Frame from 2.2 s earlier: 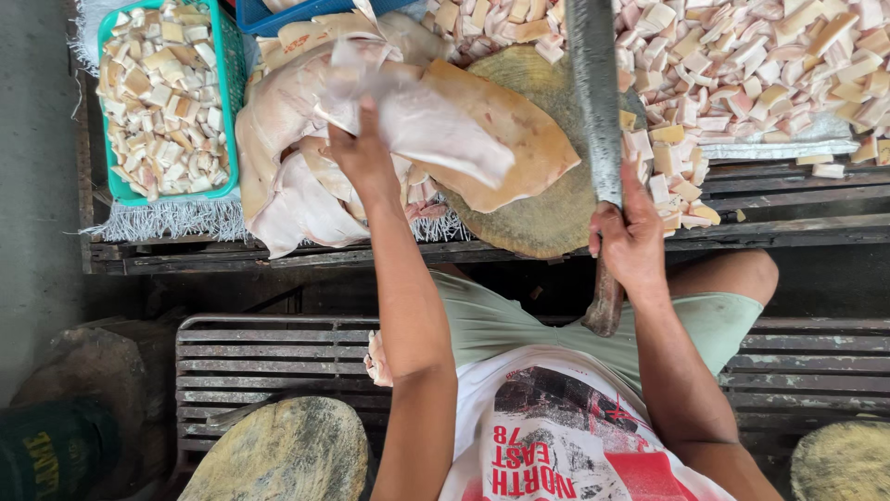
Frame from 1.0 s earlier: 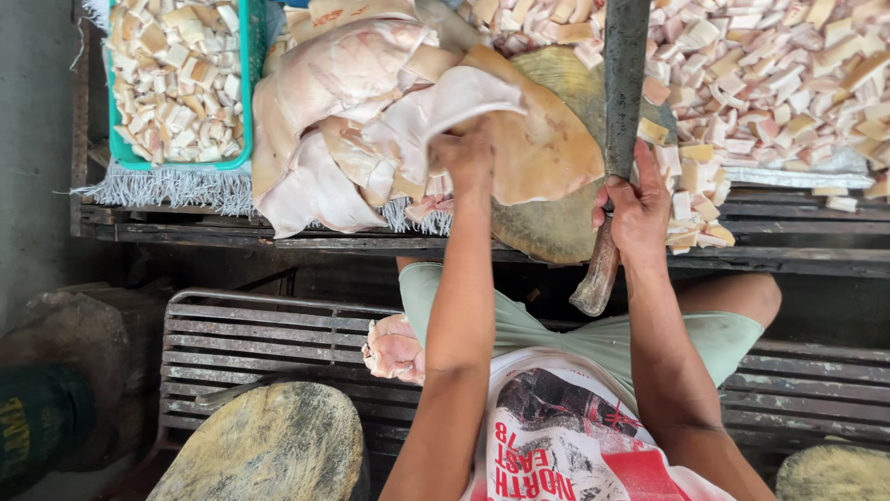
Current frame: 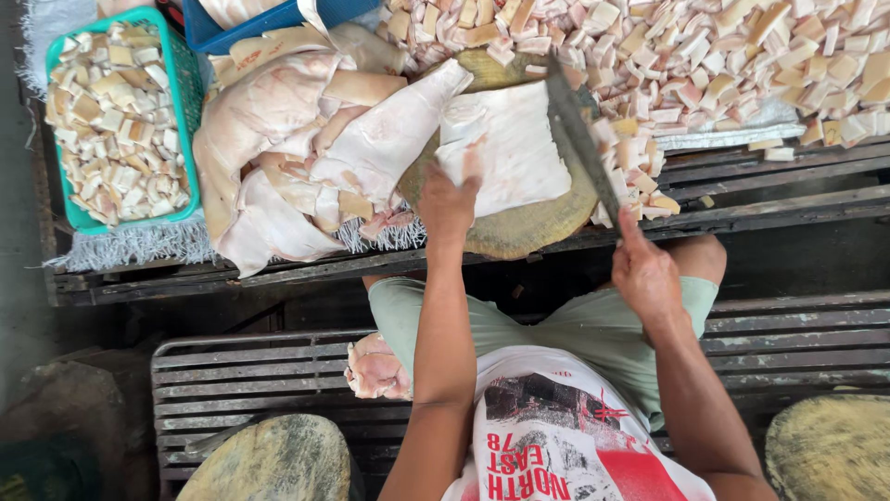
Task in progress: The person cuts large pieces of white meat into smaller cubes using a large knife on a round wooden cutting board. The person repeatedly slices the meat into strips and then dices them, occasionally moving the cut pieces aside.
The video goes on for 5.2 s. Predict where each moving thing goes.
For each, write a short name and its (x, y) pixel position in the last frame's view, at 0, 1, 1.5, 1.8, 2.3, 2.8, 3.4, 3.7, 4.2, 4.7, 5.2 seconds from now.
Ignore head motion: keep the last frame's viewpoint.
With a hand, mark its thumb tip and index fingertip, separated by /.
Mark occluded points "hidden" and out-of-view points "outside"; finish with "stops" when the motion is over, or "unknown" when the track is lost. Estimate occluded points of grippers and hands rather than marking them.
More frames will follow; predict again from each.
large knife with wooden handle: (598, 174) (593, 197) (624, 174) (668, 162) (600, 191) (594, 199) (604, 206) (560, 226) (581, 216) (565, 235) (697, 189)
rectangular slab of pork skin: (503, 146) (522, 141) (565, 142) (604, 93) (521, 140) (521, 163) (505, 180) (519, 168) (505, 180) (505, 177) (507, 190)
left hand: (479, 174)/(433, 159) (466, 129)/(513, 124) (552, 134)/(560, 113) (585, 101)/(567, 68) (494, 180)/(470, 168) (514, 204)/(486, 177) (500, 225)/(461, 207) (506, 219)/(469, 196) (501, 225)/(471, 201) (494, 235)/(463, 205) (499, 251)/(463, 221)
right hand: (622, 247)/(625, 208) (609, 254)/(614, 213) (625, 242)/(640, 203) (658, 243)/(682, 203) (626, 271)/(633, 229) (632, 285)/(635, 243) (645, 308)/(655, 267) (606, 306)/(597, 262) (621, 305)/(624, 260) (615, 329)/(610, 283) (615, 285)/(647, 268)

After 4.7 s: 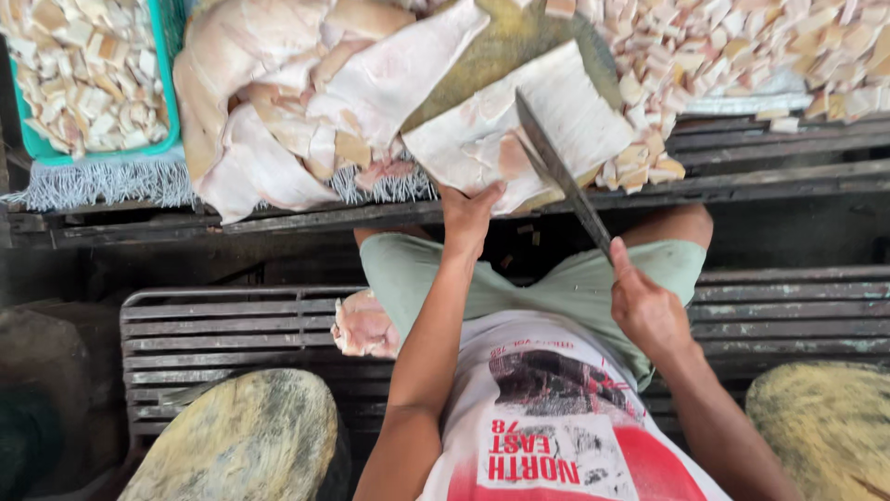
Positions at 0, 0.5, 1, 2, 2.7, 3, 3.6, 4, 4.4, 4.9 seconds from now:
large knife with wooden handle: (574, 195) (735, 136) (558, 166) (656, 153) (586, 153) (828, 135) (617, 131) (578, 149) (585, 160) (593, 137)
rectangular slab of pork skin: (517, 129) (519, 143) (567, 126) (581, 132) (543, 153) (540, 148) (542, 150) (538, 153) (543, 151) (540, 160)
square pork skin piece with reddish spot: hidden hidden (461, 188) (417, 58) stops
left hand: (501, 192)/(469, 159) (506, 208)/(468, 176) (467, 207)/(449, 173) (552, 121)/(530, 108) (521, 180)/(512, 172) (520, 174)/(507, 166) (531, 165)/(521, 158) (519, 169)/(507, 176) (519, 169)/(511, 174) (534, 171)/(517, 167)
right hand: (618, 291)/(618, 245) (633, 241)/(676, 219) (595, 247)/(596, 200) (648, 227)/(678, 184) (611, 237)/(618, 189) (680, 231)/(735, 193) (629, 226)/(644, 180) (609, 237)/(614, 190) (610, 238)/(612, 191) (619, 242)/(631, 196)

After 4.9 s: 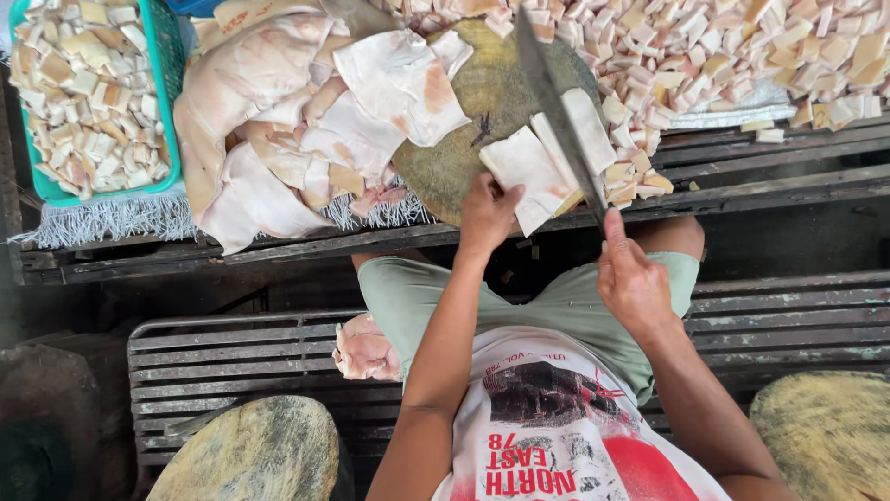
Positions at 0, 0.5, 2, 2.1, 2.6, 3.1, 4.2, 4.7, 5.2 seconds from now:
large knife with wooden handle: (576, 153) (763, 157) (528, 173) (527, 156) (591, 150) (561, 181) (574, 179) (554, 191) (547, 194)
strip of pork skin: hidden hidden (527, 203) (531, 199) (510, 192) (479, 169) (507, 189) (510, 195) (514, 195)
left hand: (521, 186)/(504, 183) (513, 189)/(498, 183) (529, 185)/(505, 171) (531, 179)/(509, 168) (485, 180)/(478, 164) (473, 167)/(469, 154) (484, 219)/(476, 190) (494, 218)/(486, 189) (506, 218)/(497, 192)
right hand: (608, 254)/(615, 209) (657, 259)/(691, 219) (571, 245)/(564, 199) (564, 226)/(560, 180) (619, 248)/(635, 210) (607, 266)/(600, 222) (614, 273)/(615, 228) (603, 275)/(599, 229) (597, 279)/(590, 233)

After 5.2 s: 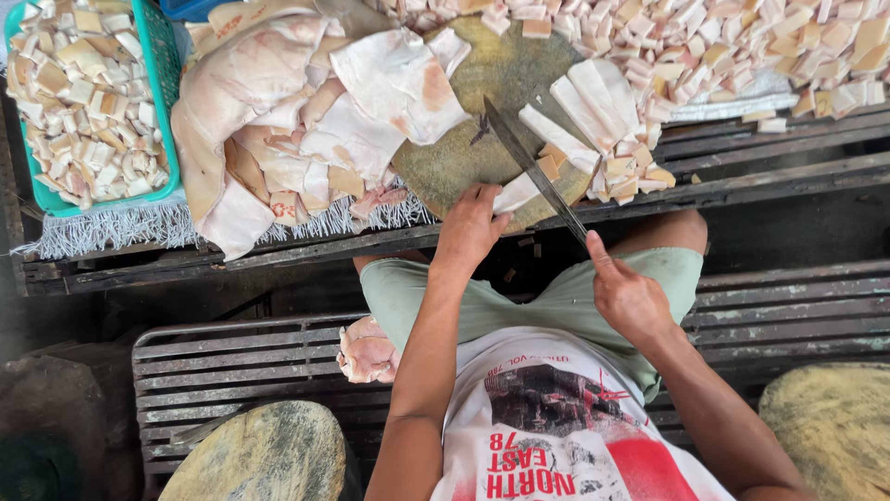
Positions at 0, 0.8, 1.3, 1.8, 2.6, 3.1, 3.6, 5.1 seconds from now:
large knife with wooden handle: (549, 192) (625, 152) (607, 173) (646, 165) (588, 171) (562, 177) (581, 173) (653, 158)
strip of pork skin: (559, 138) (559, 138) (559, 138) (599, 116) (550, 165) (555, 166) (548, 167) hidden
left hand: (508, 217)/(498, 191) (525, 212)/(506, 191) (505, 147)/(513, 126) (535, 130)/(537, 123) (519, 200)/(514, 172) (515, 204)/(516, 177) (513, 210)/(508, 180) (551, 106)/(558, 85)
right hand: (601, 278)/(593, 231) (638, 273)/(663, 238) (627, 256)/(642, 208) (647, 248)/(670, 205) (620, 245)/(622, 201) (618, 268)/(618, 222) (616, 268)/(617, 225) (651, 237)/(676, 191)

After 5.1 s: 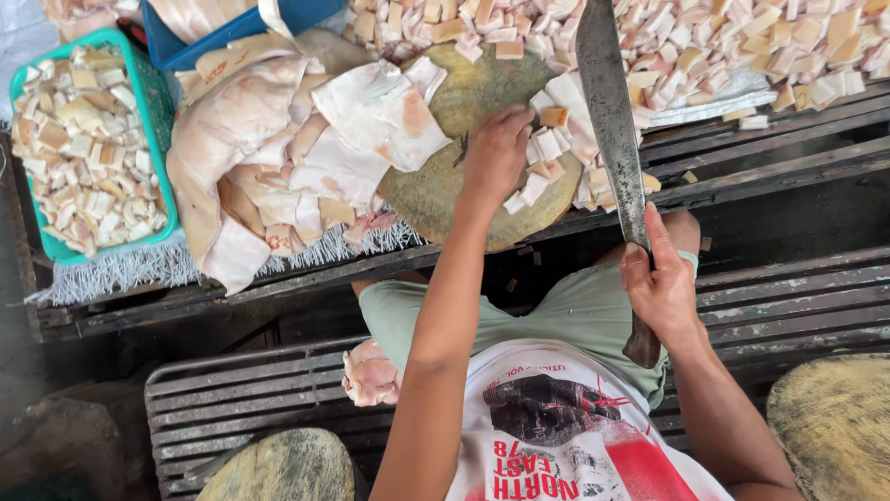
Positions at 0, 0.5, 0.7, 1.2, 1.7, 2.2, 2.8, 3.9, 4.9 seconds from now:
large knife with wooden handle: (624, 174) (631, 171) (639, 164) (531, 222) (555, 198) (531, 211) (536, 216) (525, 218) (648, 172)
strip of pork skin: hidden (561, 110) (537, 101) (447, 115) (498, 216) (482, 215) (495, 228) (496, 219) hidden
left hand: (523, 131)/(527, 111) (557, 123)/(544, 109) (551, 100)/(540, 92) (452, 99)/(448, 98) (474, 224)/(474, 212) (464, 244)/(465, 221) (477, 247)/(470, 221) (489, 235)/(481, 219) (574, 106)/(569, 70)
right hand: (630, 251)/(650, 205) (633, 240)/(653, 198) (638, 243)/(660, 200) (592, 294)/(583, 250) (595, 278)/(595, 232) (581, 285)/(573, 243) (594, 292)/(583, 250) (587, 293)/(571, 251) (648, 254)/(669, 208)

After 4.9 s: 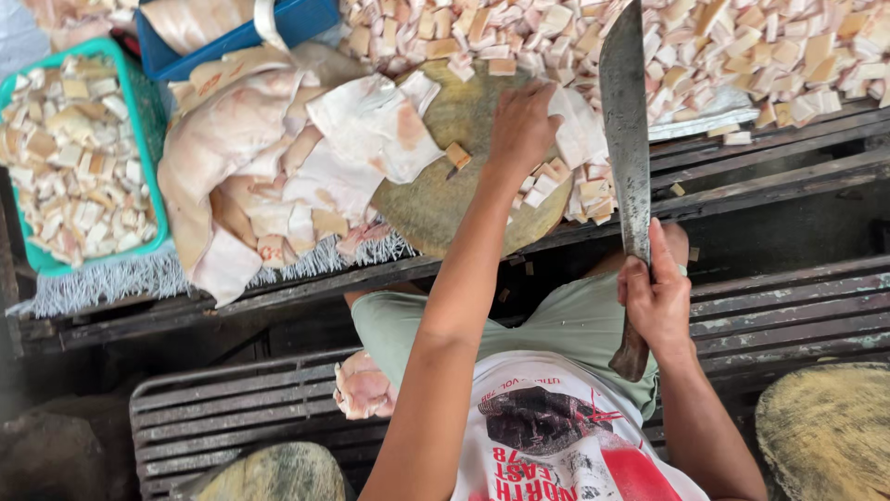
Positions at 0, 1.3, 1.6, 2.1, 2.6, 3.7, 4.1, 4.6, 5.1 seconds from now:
large knife with wooden handle: (631, 181) (539, 198) (528, 207) (529, 220) (518, 223) (514, 228) (610, 186) (649, 178) (648, 162)
strip of pork skin: (570, 125) (494, 224) (505, 216) (495, 229) (492, 227) (483, 229) hidden hidden hidden
strip of pork skin: (595, 128) (595, 128) (595, 128) (595, 128) (595, 128) (595, 128) (595, 116) (595, 103) (598, 105)
left hand: (559, 117)/(553, 82) (479, 231)/(466, 213) (483, 250)/(475, 212) (472, 259)/(465, 233) (474, 256)/(468, 237) (482, 251)/(472, 236) (526, 180)/(528, 165) (589, 123)/(598, 112) (589, 124)/(590, 91)
right hand: (634, 262)/(653, 217) (583, 266)/(576, 226) (576, 281)/(571, 241) (590, 298)/(576, 257) (579, 301)/(566, 261) (575, 306)/(560, 265) (620, 266)/(637, 221) (645, 250)/(670, 209) (641, 237)/(666, 194)

